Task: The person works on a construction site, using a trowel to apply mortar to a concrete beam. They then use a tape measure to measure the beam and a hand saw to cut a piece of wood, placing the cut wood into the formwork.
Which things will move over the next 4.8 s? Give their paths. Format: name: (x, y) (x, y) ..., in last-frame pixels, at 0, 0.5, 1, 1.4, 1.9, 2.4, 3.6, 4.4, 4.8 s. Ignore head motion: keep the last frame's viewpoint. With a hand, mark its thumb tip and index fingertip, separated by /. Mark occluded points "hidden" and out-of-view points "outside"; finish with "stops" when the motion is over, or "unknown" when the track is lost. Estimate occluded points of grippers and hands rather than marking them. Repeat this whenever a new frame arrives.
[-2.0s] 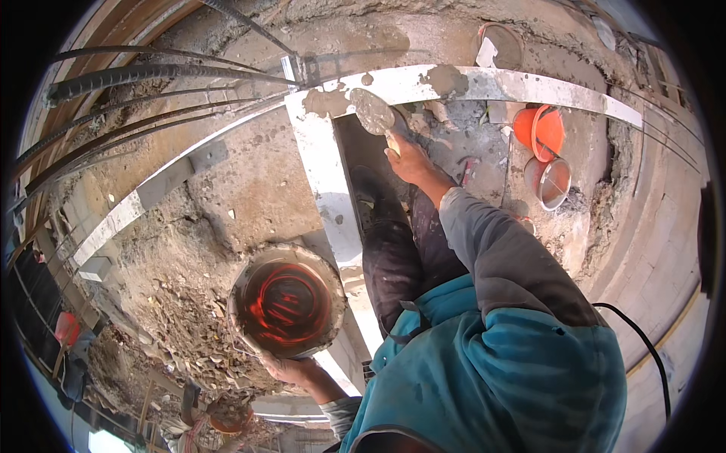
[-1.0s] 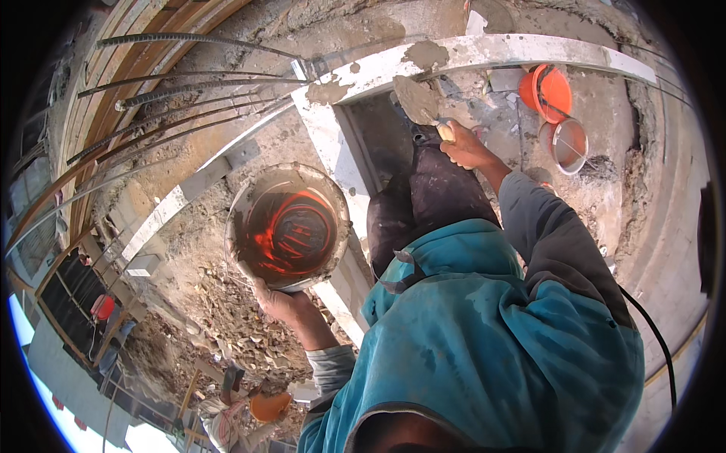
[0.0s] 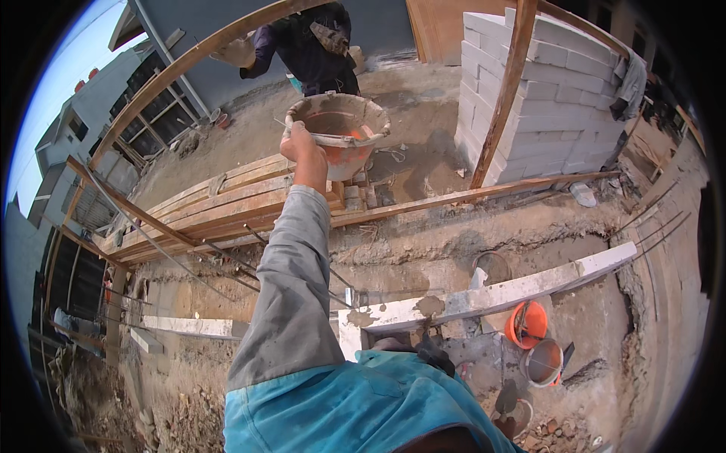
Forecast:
mortar-stained orange bucket: (337, 135) (311, 111) (345, 128) (408, 96) (408, 96) (408, 96) (408, 96) hidden hidden
wooden-handled trowel: (506, 401) (493, 406) (446, 438) (478, 436) (508, 396) (477, 347) (366, 148) hidden hidden
left hand: (298, 121)/(296, 116) (275, 105)/(273, 108) (340, 138)/(340, 139) (391, 332)/(391, 325) (397, 369)/(399, 363) (467, 360)/(464, 365) (358, 144)/(350, 143) (393, 326)/(399, 316) (355, 365)/(357, 355)
right hand: (498, 420)/(506, 420) (473, 421)/(472, 427) (427, 447)/outside (452, 444)/(456, 449) (493, 408)/(493, 403) (469, 373)/(471, 369) (487, 437)/(490, 441) (493, 425)/(488, 428) (492, 434)/(494, 434)

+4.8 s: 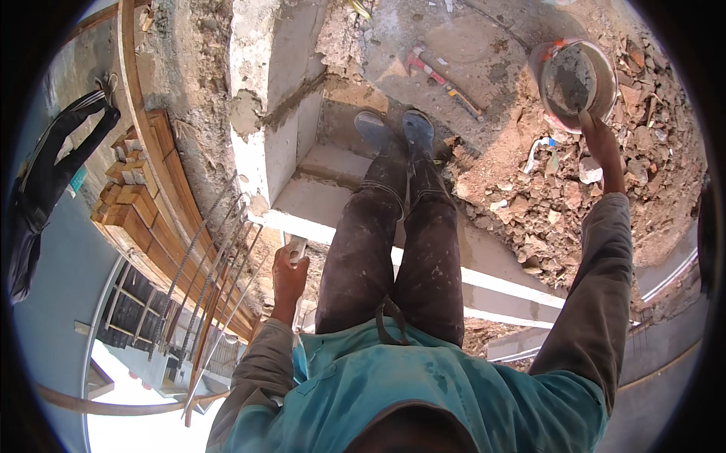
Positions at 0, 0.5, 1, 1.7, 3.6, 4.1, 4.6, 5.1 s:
wooden-handled trowel: (579, 102) (569, 90) (579, 95) (565, 119) (564, 102) (555, 115) (341, 158) (604, 105)
left hand: (305, 260)/(296, 244) (305, 283)/(297, 272) (297, 364)/(293, 356) (272, 259)/(267, 240) (311, 275)/(303, 264) (292, 246)/(282, 235) (298, 295)/(290, 289) (317, 283)/(309, 275)
right hand: (583, 123)/(585, 117) (566, 102)/(563, 111) (582, 116)/(590, 113) (559, 127)/(566, 127) (563, 103)/(563, 102) (541, 152)/(541, 145) (344, 194)/(352, 178) (598, 124)/(604, 121)

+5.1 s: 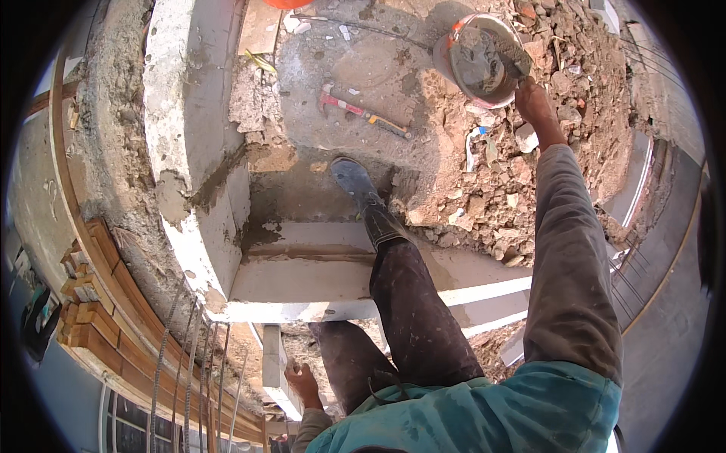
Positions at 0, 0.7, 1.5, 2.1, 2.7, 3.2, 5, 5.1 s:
wooden-handled trowel: (516, 68) (493, 99) (461, 127) (497, 98) (349, 217) (401, 166) (481, 107) (511, 84)
left hand: (304, 365)/(292, 360) (295, 357)/(281, 348) (306, 391)/(295, 384) (297, 379)/(286, 371) (298, 393)/(288, 386) (305, 388)/(295, 382) (196, 257)/(173, 249) (194, 256)/(173, 246)
right hand: (518, 88)/(522, 83) (497, 127)/(490, 123) (453, 172)/(461, 162) (496, 99)/(493, 100) (346, 257)/(354, 240) (409, 214)/(413, 202) (474, 148)/(488, 136) (511, 103)/(516, 93)

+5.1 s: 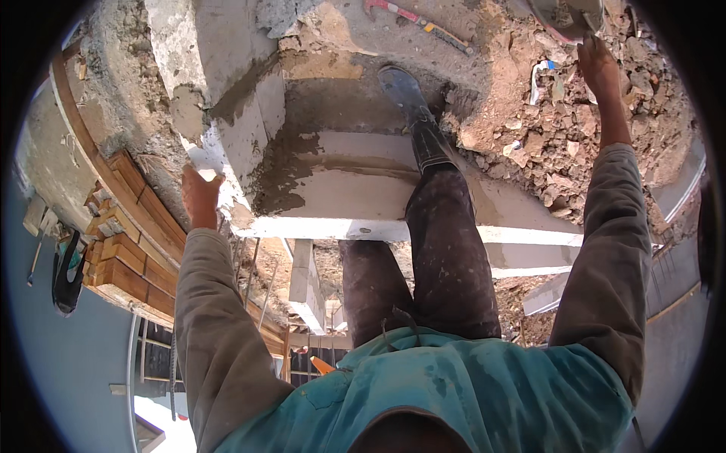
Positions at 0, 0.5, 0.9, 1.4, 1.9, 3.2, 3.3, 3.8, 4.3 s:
wooden-handled trowel: (583, 25) (550, 14) (529, 26) (314, 136) (345, 143) (238, 203) (262, 222) (327, 167) (607, 96)
left hand: (219, 177)/(195, 170) (216, 191)/(192, 180) (220, 181)/(194, 174) (222, 177)/(194, 170) (223, 177)/(198, 169) (373, 320)/(364, 319) (382, 317)/(374, 315) (380, 298)/(379, 295) (351, 312)/(355, 306)
right hand: (582, 44)/(588, 36) (540, 11)/(537, 13) (533, 68)/(520, 55) (302, 183)/(311, 170) (352, 175)/(361, 164) (266, 201)/(280, 175) (287, 215)/(296, 188) (383, 150)/(401, 139) (598, 85)/(593, 98)

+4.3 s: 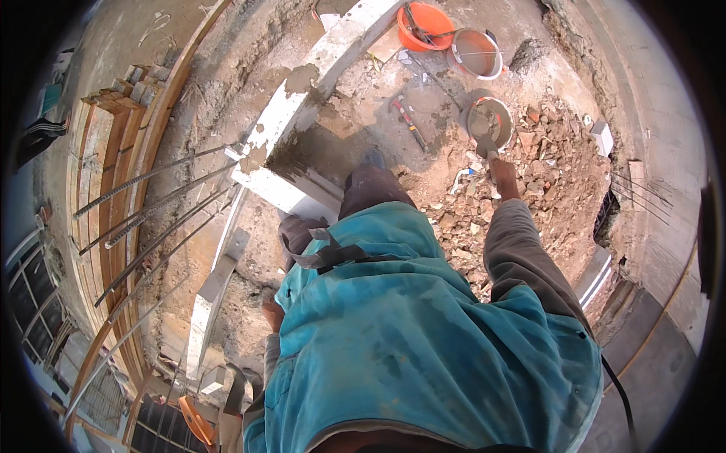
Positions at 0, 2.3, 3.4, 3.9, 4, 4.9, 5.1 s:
wooden-handled trowel: (488, 147) (492, 120) stops
left hand: (274, 294)/(278, 293) (339, 313)/(332, 308) (286, 341)/(283, 336) (230, 345)/(227, 341) (225, 340)/(222, 335) (182, 324)/(180, 317) (195, 322)/(194, 316)
right hand: (489, 155)/(486, 164) (465, 166)/(450, 167) (492, 186)/(490, 162) (365, 258)/(364, 244) (370, 266)/(367, 254) (327, 332)/(329, 320) (348, 327)/(351, 314)

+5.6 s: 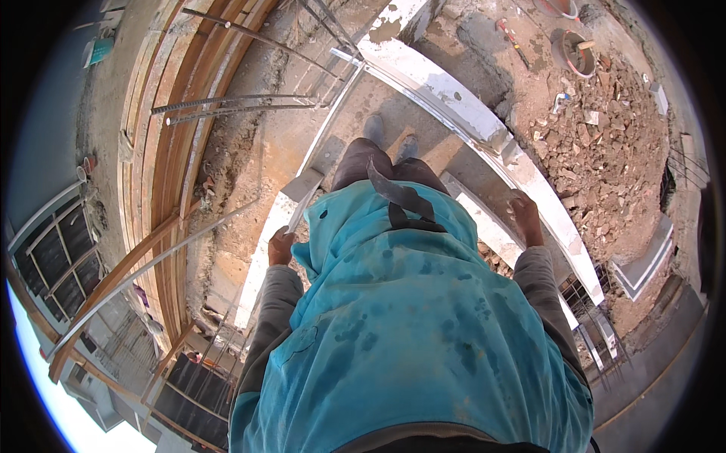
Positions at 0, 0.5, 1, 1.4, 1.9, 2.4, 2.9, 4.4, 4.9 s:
left hand: (290, 235)/(291, 229) (309, 188)/(305, 176) (292, 179)/(290, 168) (286, 164)/(289, 154) (323, 122)/(328, 116) (370, 60)/(379, 57) (421, 39)/(423, 32) unknown
right hand: (512, 202)/(512, 193) (512, 247)/(513, 231) (506, 251)/(509, 236) (497, 238)/(503, 221) (512, 223)/(521, 211) (492, 257)/(497, 252) (549, 219)/(551, 211) (670, 135)/(667, 135) (670, 124)/(670, 127)

